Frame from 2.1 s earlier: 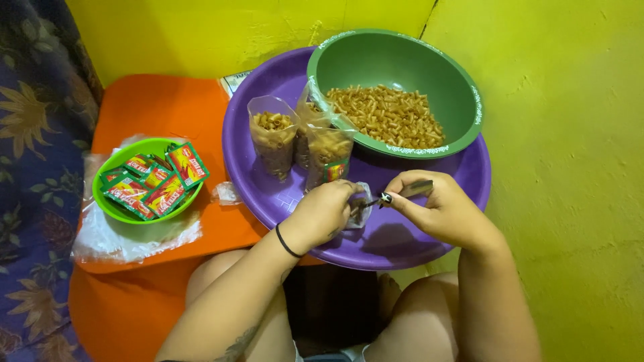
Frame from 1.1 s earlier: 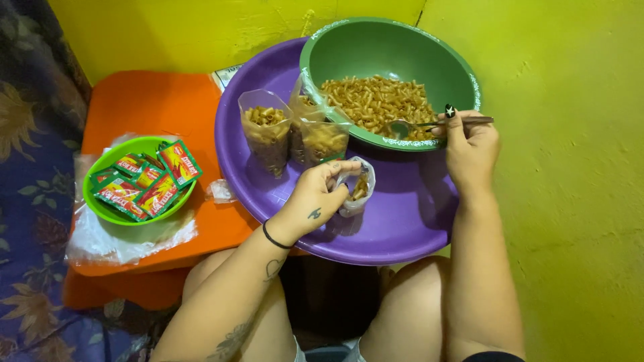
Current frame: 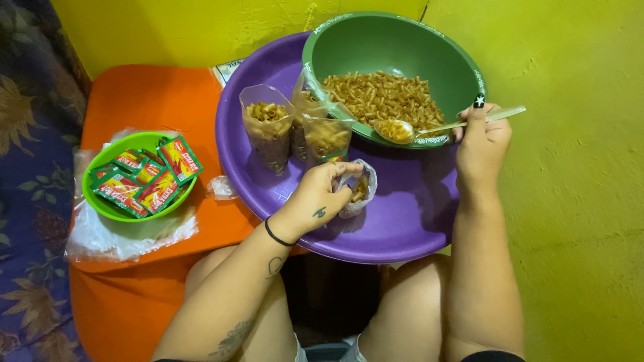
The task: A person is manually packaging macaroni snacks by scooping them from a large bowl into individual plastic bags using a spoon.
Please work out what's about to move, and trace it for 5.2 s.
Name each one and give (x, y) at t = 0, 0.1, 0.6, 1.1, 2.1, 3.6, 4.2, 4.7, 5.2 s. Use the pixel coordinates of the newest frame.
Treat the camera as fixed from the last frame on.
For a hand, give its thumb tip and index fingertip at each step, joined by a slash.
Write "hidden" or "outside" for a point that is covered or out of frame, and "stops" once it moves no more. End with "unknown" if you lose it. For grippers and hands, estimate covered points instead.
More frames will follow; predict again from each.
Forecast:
metal spoon: (449, 126) (446, 129) (425, 163) (460, 126) (401, 179) (389, 197) (397, 189) (397, 191) (391, 194)
small clear plastic bag partly filled with macaroni: (357, 189) (358, 188) (358, 191) (366, 178) (351, 203) stops
left hand: (343, 192)/(361, 172) (343, 194)/(361, 173) (347, 195)/(362, 173) (360, 182)/(368, 156) (341, 199)/(346, 193) (336, 194)/(348, 197) (339, 200)/(348, 196) (339, 194)/(354, 187) (334, 193)/(355, 188)
right hand: (477, 102)/(464, 118) (471, 103)/(459, 121) (438, 139)/(430, 152) (481, 121)/(467, 123) (405, 167)/(398, 182) (386, 184)/(385, 202) (396, 178)/(394, 196) (394, 177)/(389, 196) (391, 181)/(389, 199)

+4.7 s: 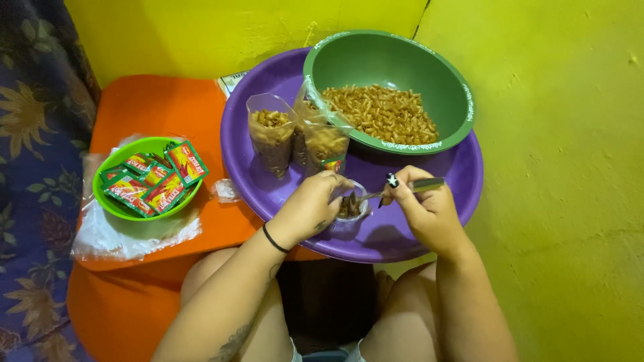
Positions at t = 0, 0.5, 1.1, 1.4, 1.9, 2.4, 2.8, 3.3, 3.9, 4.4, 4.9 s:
metal spoon: (392, 191) (386, 194) (396, 186) (410, 174) (423, 135) (421, 132) (426, 134) (423, 135) (430, 140) (421, 169) (400, 184)
small clear plastic bag partly filled with macaroni: (348, 208) (348, 208) (349, 205) (349, 201) (349, 192) (350, 193) (351, 193) (352, 192) (354, 196) stops
left hand: (337, 197)/(352, 190) (333, 196)/(353, 191) (333, 197)/(355, 189) (333, 198)/(358, 185) (338, 193)/(359, 173) (338, 195)/(358, 174) (341, 193)/(360, 173) (339, 196)/(357, 176) (343, 198)/(361, 177) (344, 201)/(359, 180) (343, 211)/(362, 191)
right hand: (389, 179)/(385, 196) (386, 182)/(385, 199) (394, 175)/(389, 191) (410, 165)/(402, 176) (442, 128)/(428, 134) (445, 116)/(424, 127) (458, 118)/(439, 129) (443, 122)/(426, 131) (459, 123)/(443, 136) (452, 139)/(437, 160) (415, 159)/(406, 178)

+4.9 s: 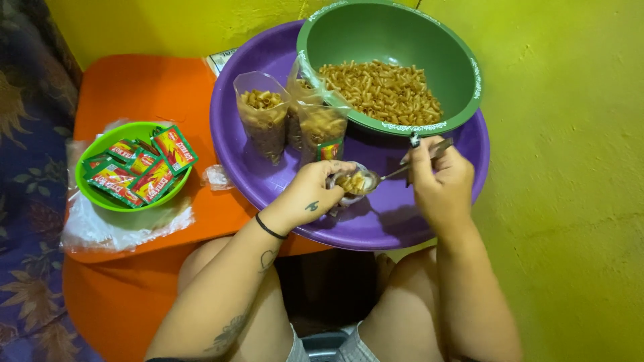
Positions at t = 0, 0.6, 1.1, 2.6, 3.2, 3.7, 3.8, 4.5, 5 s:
metal spoon: (401, 169) (376, 184) (381, 183) (386, 182) (394, 179) (400, 176) (386, 180) (386, 179) (389, 185)
left hand: (340, 199)/(360, 177) (342, 182)/(348, 174) (339, 184)/(343, 177) (337, 184)/(353, 176) (331, 182)/(351, 167) (332, 184)/(353, 168) (334, 182)/(356, 163) (334, 184)/(352, 170) (343, 187)/(341, 181)
right hand: (417, 141)/(407, 162) (384, 183)/(381, 185) (387, 183)/(386, 192) (388, 177)/(387, 188) (399, 174)/(397, 185) (398, 169)/(397, 182) (392, 178)/(389, 184) (385, 177)/(384, 182) (391, 180)/(387, 191)

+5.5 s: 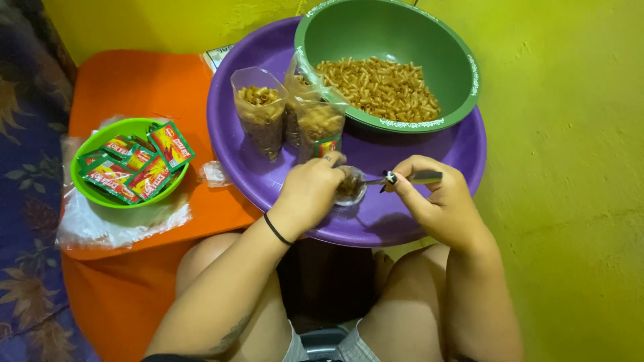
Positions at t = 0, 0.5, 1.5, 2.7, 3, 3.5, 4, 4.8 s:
metal spoon: (390, 180) (392, 174) (388, 179) (438, 64) (457, 68) (440, 80) (430, 61) (419, 81)
left hand: (335, 180)/(342, 180) (328, 180)/(347, 168) (334, 179)/(340, 178) (332, 180)/(350, 161) stops
right hand: (391, 176)/(390, 186) (390, 169)/(388, 178) (385, 174)/(384, 183) (458, 62)/(453, 51) (458, 66)/(452, 58) (453, 63)/(442, 76) (432, 57)/(426, 61) (430, 76)/(422, 81)

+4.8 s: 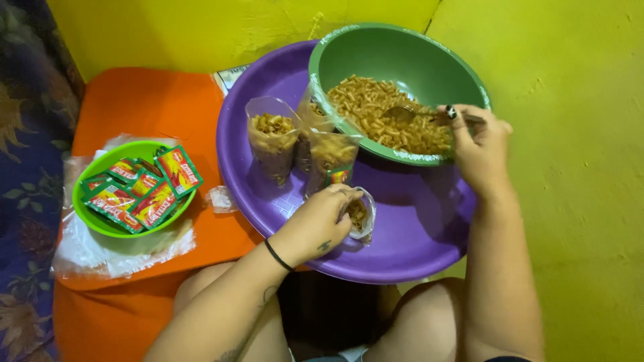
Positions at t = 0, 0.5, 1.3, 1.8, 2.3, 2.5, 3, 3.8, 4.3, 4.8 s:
metal spoon: (435, 115) (443, 129) (448, 136) (459, 137) (474, 146) (453, 165) (418, 181) (397, 206) (406, 227) (407, 224)
left hand: (345, 213)/(362, 194) (348, 213)/(367, 192) (347, 214)/(366, 194) (346, 215)/(368, 195) (347, 216)/(367, 197) (347, 217)/(368, 198) (345, 216)/(365, 195) (348, 211)/(362, 192) (349, 214)/(359, 205) (347, 213)/(360, 208)
right hand: (447, 111)/(438, 115) (466, 119)/(452, 127) (477, 119)/(461, 128) (489, 118)/(474, 127) (507, 118)/(491, 134) (481, 135)/(468, 152) (433, 160)/(423, 168) (408, 209)/(400, 209) (416, 222)/(417, 237) (416, 220)/(419, 236)

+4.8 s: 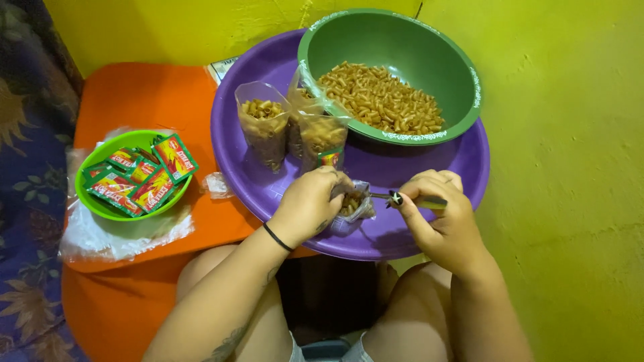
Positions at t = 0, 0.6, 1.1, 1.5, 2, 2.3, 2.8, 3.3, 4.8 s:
metal spoon: (390, 198) (387, 201) (401, 194) (389, 203) (394, 198) (395, 196) (393, 202) (394, 201) (403, 191)
left hand: (338, 195)/(350, 189) (335, 197)/(351, 190) (342, 207)/(363, 188) (335, 195)/(354, 189) (342, 195)/(352, 182) (339, 195)/(355, 185) (338, 197)/(351, 194) (337, 197)/(351, 192) (340, 192)/(354, 187)

